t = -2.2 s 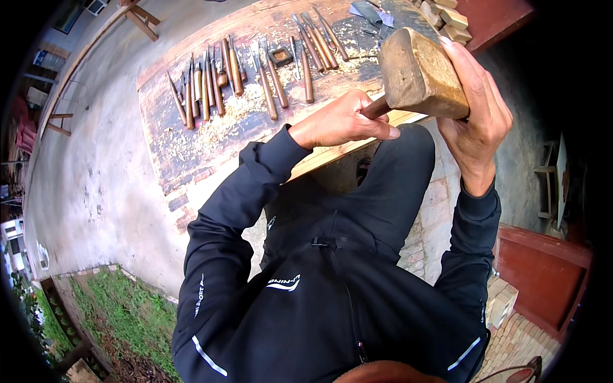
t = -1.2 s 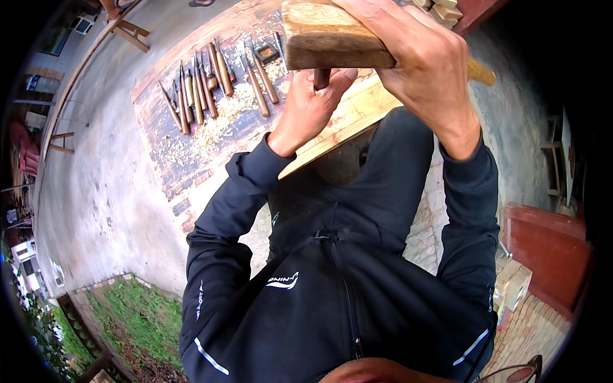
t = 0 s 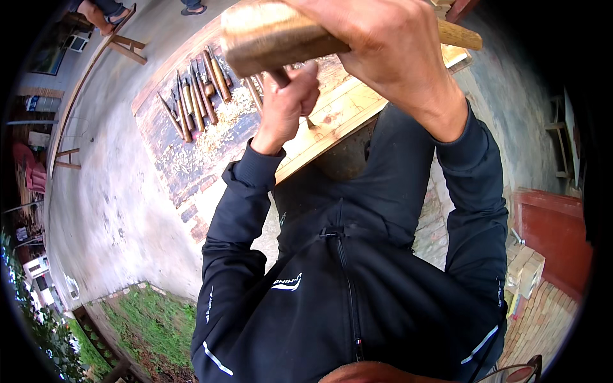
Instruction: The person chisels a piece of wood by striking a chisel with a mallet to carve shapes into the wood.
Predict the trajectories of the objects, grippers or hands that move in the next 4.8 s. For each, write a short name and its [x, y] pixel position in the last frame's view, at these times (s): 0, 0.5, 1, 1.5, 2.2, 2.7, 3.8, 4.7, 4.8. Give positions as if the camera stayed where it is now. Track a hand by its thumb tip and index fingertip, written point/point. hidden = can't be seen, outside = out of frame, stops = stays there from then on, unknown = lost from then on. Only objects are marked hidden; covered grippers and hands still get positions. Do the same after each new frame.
wooden mallet: [316, 36] [307, 40] [399, 42] [318, 38] [310, 47] [429, 52] [224, 31] [412, 98] [408, 104]
chisel with dark wooden handle: [286, 86] [292, 87] [287, 90] [289, 92] [291, 102] [293, 91] [277, 121] [246, 111] [251, 111]
left hand: [311, 64]/[301, 98] [320, 63]/[314, 95] [310, 68]/[307, 105] [313, 70]/[297, 100] [321, 93]/[305, 110] [316, 68]/[304, 100] [291, 87]/[298, 115] [247, 76]/[253, 115] [257, 78]/[256, 116]
right hand: [334, 21]/outside [318, 23]/outside outside [328, 32]/[315, 7] [318, 39]/[316, 15] unknown

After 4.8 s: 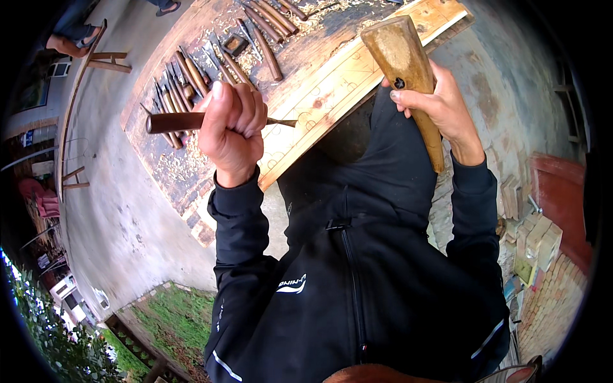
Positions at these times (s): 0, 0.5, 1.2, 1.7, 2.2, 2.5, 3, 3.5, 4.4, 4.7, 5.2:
wooden mallet: [408, 75] [405, 76] [402, 77] [402, 78] [401, 78] [400, 77] [231, 39] hidden [222, 84] [226, 62] [349, 1]
chisel with dark wooden handle: [216, 121] [222, 114] [253, 78] [220, 101] [223, 108] [226, 110] [236, 118] [238, 113] [260, 108] [256, 117] [248, 134]
left hand: [213, 82]/[226, 123] [224, 78]/[231, 118] [277, 44]/[268, 79] [217, 61]/[226, 101] [213, 68]/[227, 105] [220, 69]/[239, 105] [230, 77]/[251, 107] [232, 73]/[252, 99] [256, 77]/[272, 88] [261, 69]/[273, 87] [256, 90]/[277, 114]
right hand: [397, 93]/[392, 68] [396, 94]/[391, 69] [396, 95]/[391, 71] [392, 97]/[391, 71] [392, 95]/[390, 69] [391, 96]/[390, 68] [287, 50]/outside [191, 47]/[166, 9] [220, 45]/[166, 15] [261, 6]/[183, 2] [362, 37]/outside

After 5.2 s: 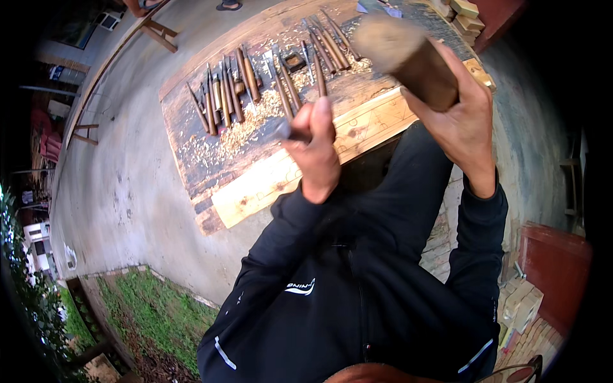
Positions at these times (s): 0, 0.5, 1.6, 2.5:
wooden mallet: [412, 62] [454, 133] [440, 131] [438, 133]
chisel with dark wooden handle: [302, 137] [242, 50] [272, 120] [308, 103]
left hand: [321, 104]/[329, 128] [240, 20]/[246, 45] [275, 91]/[272, 124] [333, 83]/[320, 113]
right hand: [412, 90]/[417, 46] [449, 142]/[437, 119] [435, 143]/[427, 127] [434, 144]/[428, 125]

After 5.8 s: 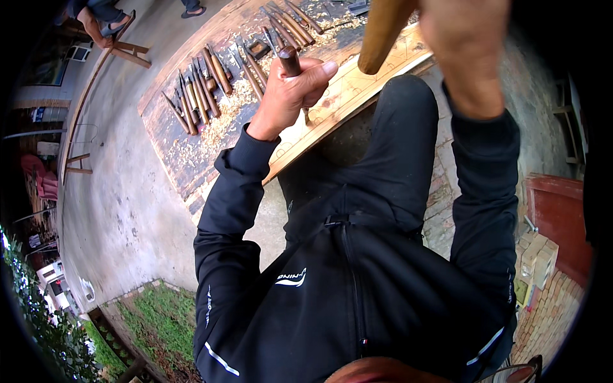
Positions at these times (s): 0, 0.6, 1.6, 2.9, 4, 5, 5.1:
wooden mallet: [388, 24] [369, 31] [266, 60] [174, 13] [213, 92] [218, 112] [141, 77]
chisel with dark wooden handle: [295, 79] [278, 90] [264, 101] [261, 108] [257, 118] [252, 136] [245, 133]
left hand: [323, 66]/[302, 93] [311, 78]/[293, 105] [282, 77]/[279, 98] [275, 78]/[270, 78] [270, 97]/[272, 103] [261, 106]/[267, 117] [258, 107]/[262, 113]
right hand: outside outside [271, 49]/[271, 30] [255, 24]/[260, 12] [252, 57]/[258, 48] [236, 66]/[239, 48] [223, 43]/[228, 21]

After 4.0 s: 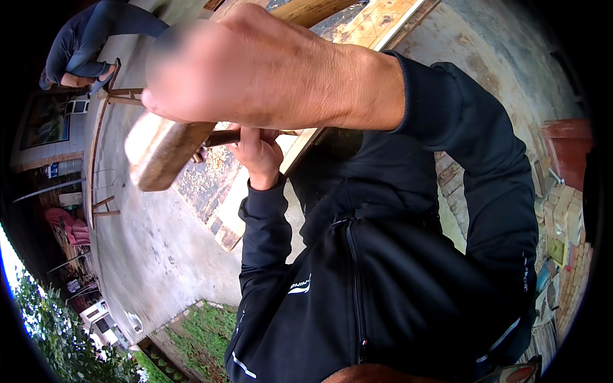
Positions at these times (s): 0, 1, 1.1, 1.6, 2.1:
wooden mallet: [177, 134] [181, 151] [107, 154] [89, 123] [209, 147]
chisel with dark wooden handle: [241, 135] [242, 152] [235, 151] [239, 154] [243, 157]
left hand: [248, 113]/[252, 118] [243, 123]/[251, 131] [241, 124]/[247, 129] [247, 136]/[241, 128] [254, 132]/[248, 123]
right hand: [201, 93]/[200, 86] [187, 108]/[182, 94] [157, 103]/[152, 87] [167, 119]/[155, 97] [209, 119]/[202, 105]

